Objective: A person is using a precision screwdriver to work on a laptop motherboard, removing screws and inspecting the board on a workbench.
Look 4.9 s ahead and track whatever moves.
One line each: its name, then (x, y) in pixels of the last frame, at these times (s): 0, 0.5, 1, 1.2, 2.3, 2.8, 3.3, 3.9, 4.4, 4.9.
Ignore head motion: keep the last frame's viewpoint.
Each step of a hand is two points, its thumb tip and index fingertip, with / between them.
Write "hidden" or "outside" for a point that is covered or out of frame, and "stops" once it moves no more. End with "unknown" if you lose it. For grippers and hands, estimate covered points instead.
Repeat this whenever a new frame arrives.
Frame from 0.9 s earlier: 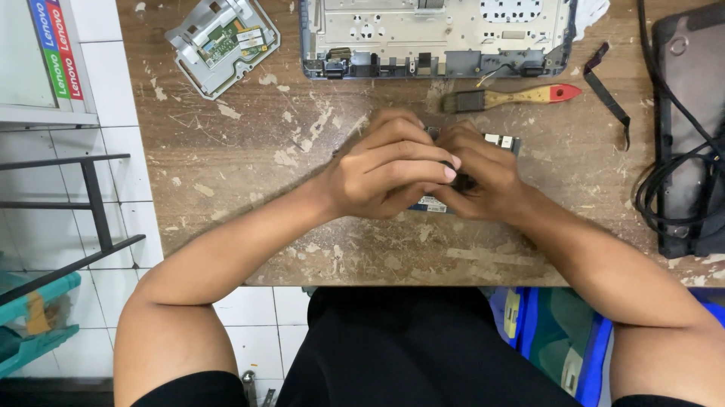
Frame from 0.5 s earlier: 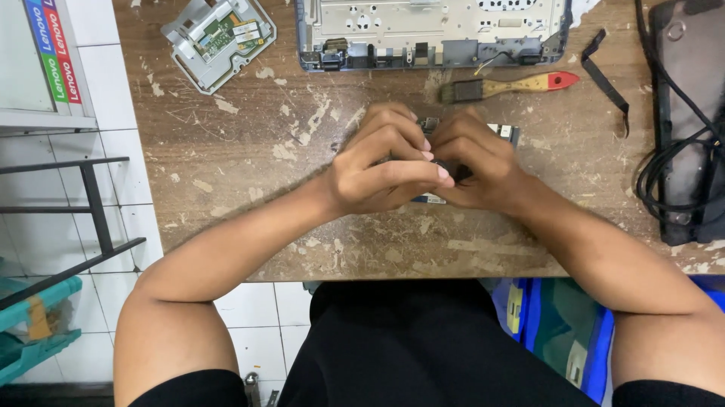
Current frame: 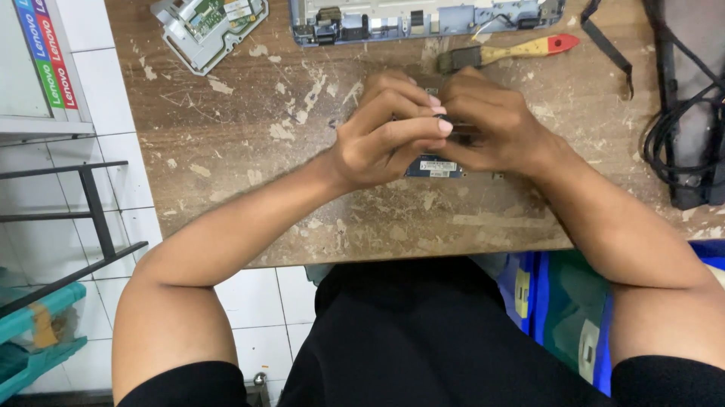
orange and black precision screwdriver: (477, 94) (493, 54) (516, 45) (517, 51) (493, 83) (476, 116) (467, 126) (455, 133) (454, 133) (468, 134)
left hand: (445, 137)/(442, 123) (402, 92)/(414, 74) (436, 111)/(434, 78) (437, 108)/(434, 82) (430, 94)/(429, 82) (431, 105)/(428, 98) (431, 108)/(426, 99) (429, 107)/(425, 102) (429, 107)/(427, 103) (408, 95)/(408, 91)
right hand: (424, 138)/(438, 126) (468, 76)/(481, 56) (493, 57)/(511, 35) (490, 63)/(510, 41) (469, 87)/(500, 74) (452, 117)/(482, 103) (447, 132)/(465, 116) (450, 134)/(451, 130) (448, 130)/(456, 126) (465, 143)/(468, 122)

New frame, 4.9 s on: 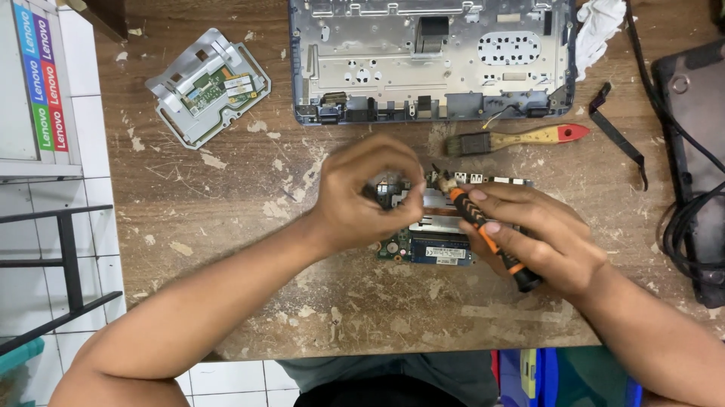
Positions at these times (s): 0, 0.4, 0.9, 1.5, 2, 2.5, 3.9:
orange and black precision screwdriver: (485, 231) (526, 205) (535, 199) (533, 198) (534, 200) (528, 211) (442, 184)
left hand: (418, 183)/(420, 181) (423, 169)/(425, 138) (427, 172)/(431, 142) (428, 176)/(431, 140) (427, 176)/(430, 163) (424, 174)/(431, 164) (380, 200)/(432, 172)
right hand: (481, 238)/(487, 221) (497, 207)/(535, 197) (509, 202)/(548, 188) (505, 201)/(543, 186) (507, 201)/(541, 190) (505, 213)/(536, 210) (422, 200)/(427, 163)

